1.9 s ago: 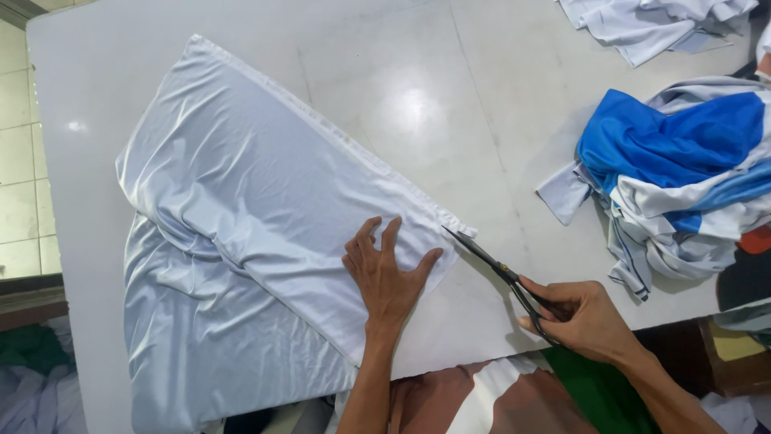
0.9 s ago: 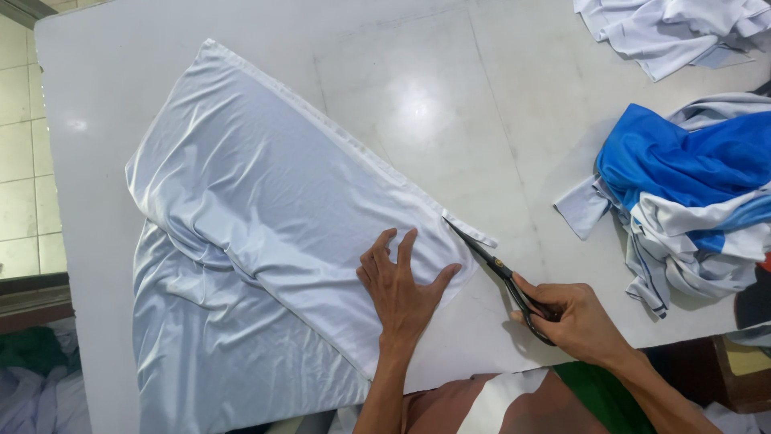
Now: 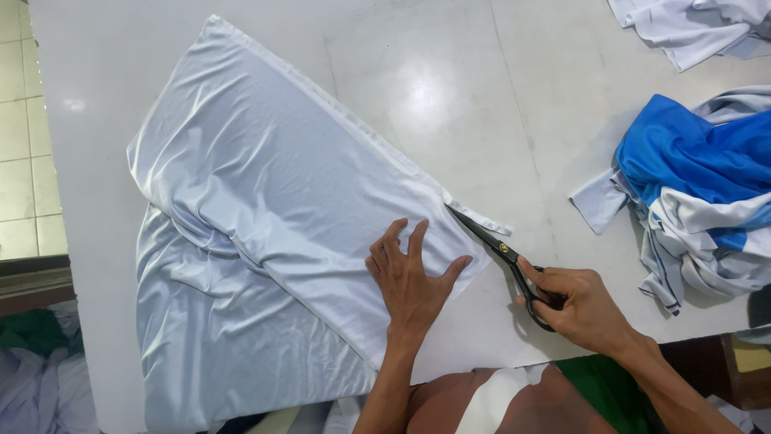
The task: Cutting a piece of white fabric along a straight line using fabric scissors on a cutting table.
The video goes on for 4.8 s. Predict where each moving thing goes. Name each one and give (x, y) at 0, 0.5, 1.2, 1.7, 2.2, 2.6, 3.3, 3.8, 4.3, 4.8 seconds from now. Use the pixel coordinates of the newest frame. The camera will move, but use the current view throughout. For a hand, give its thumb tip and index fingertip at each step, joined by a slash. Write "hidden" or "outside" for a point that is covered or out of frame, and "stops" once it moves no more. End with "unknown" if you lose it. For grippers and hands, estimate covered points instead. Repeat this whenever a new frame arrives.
black fabric scissors: (507, 254) (490, 247) (480, 234) (478, 229) (513, 262) (551, 274) (489, 239) (479, 234) (478, 229) (468, 222)
left hand: (471, 260)/(424, 226) (471, 260)/(424, 226) (471, 260)/(425, 226) (471, 259)/(426, 224) (471, 258)/(429, 226) (479, 279)/(430, 225) (481, 277)/(430, 225) (484, 275)/(431, 223) (485, 274)/(432, 224) (476, 275)/(433, 223)
right hand: (525, 300)/(517, 291) (504, 292)/(496, 266) (498, 278)/(487, 266) (498, 276)/(486, 241) (532, 309)/(523, 265) (567, 311)/(558, 273) (503, 287)/(495, 244) (491, 282)/(487, 238) (487, 278)/(484, 236) (487, 265)/(474, 237)

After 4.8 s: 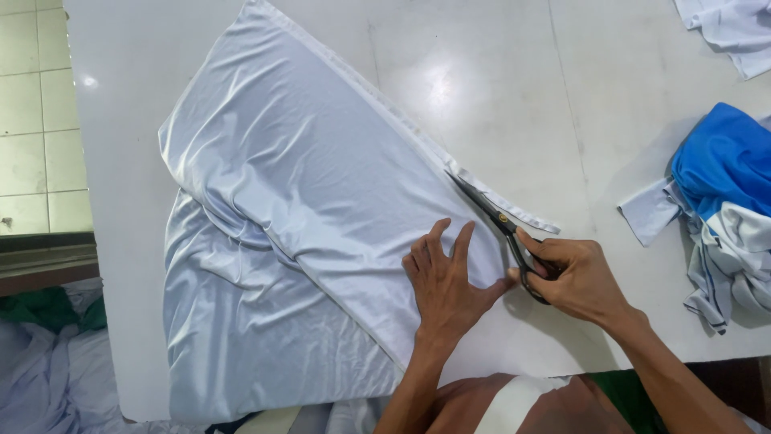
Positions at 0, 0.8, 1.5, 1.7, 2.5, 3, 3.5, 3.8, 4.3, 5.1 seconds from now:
black fabric scissors: (506, 225) (488, 213) (475, 197) (476, 194) (466, 182) (462, 170) (452, 162) (453, 161) (446, 153) (425, 137)
large piece of white fabric: (312, 213) (314, 217) (318, 219) (315, 215) (319, 219) (321, 218) (324, 221) (323, 220) (326, 220) (326, 227)
left hand: (511, 280)/(470, 225) (511, 282)/(474, 227) (512, 289)/(477, 228) (512, 294)/(478, 230) (517, 305)/(482, 239) (520, 306)/(483, 246) (522, 308)/(487, 242) (522, 311)/(489, 246) (523, 315)/(492, 252) (522, 319)/(495, 252)
right hand: (523, 271)/(511, 242) (504, 259)/(496, 228) (496, 245)/(484, 216) (497, 246)/(484, 223) (488, 231)/(476, 208) (480, 217)/(471, 198) (465, 209)/(458, 176) (469, 208)/(459, 174) (455, 196)/(449, 171) (433, 184)/(434, 153)

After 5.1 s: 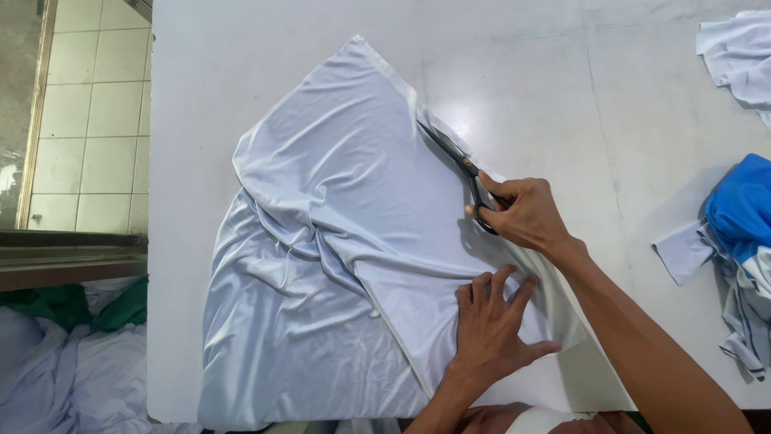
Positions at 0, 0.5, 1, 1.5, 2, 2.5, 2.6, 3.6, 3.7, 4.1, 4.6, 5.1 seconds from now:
black fabric scissors: (467, 166) (467, 158) (463, 149) (459, 140) (459, 130) (451, 119) (454, 119) (436, 103) (431, 98) (435, 97) (419, 81) (419, 77)
large piece of white fabric: (365, 244) (368, 243) (372, 245) (374, 244) (374, 243) (375, 242) (375, 242) (378, 240) (379, 240) (379, 237) stops
left hand: (555, 350)/(531, 281) (556, 354)/(534, 287) (558, 357)/(539, 287) (559, 362)/(544, 289) stops
right hand: (472, 211)/(474, 182) (472, 202)/(471, 180) (465, 190)/(470, 166) (459, 178)/(463, 156) (467, 173)/(462, 153) (462, 161)/(455, 141) (466, 161)/(458, 141) (440, 145)/(442, 124) (436, 142)/(437, 118) (446, 139)/(439, 120) (422, 122)/(428, 101) (423, 117)/(427, 99)

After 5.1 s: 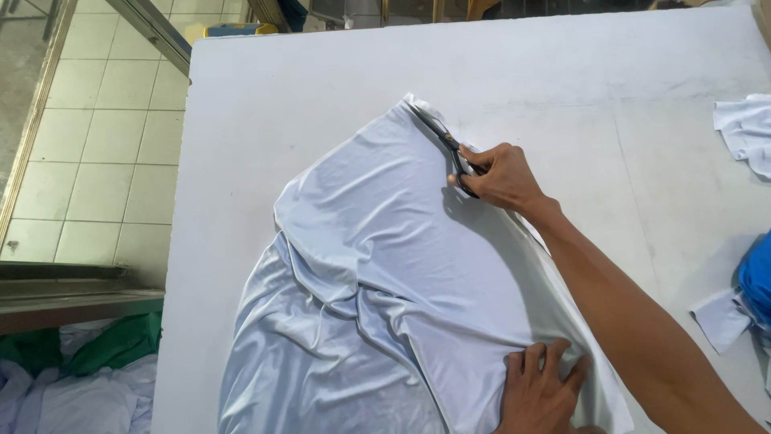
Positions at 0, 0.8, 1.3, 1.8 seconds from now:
left hand: outside/(582, 359) (563, 372)/(580, 365) stops
right hand: (454, 180)/(456, 162) (474, 161)/(462, 155) (462, 179)/(460, 160) (456, 174)/(455, 158)

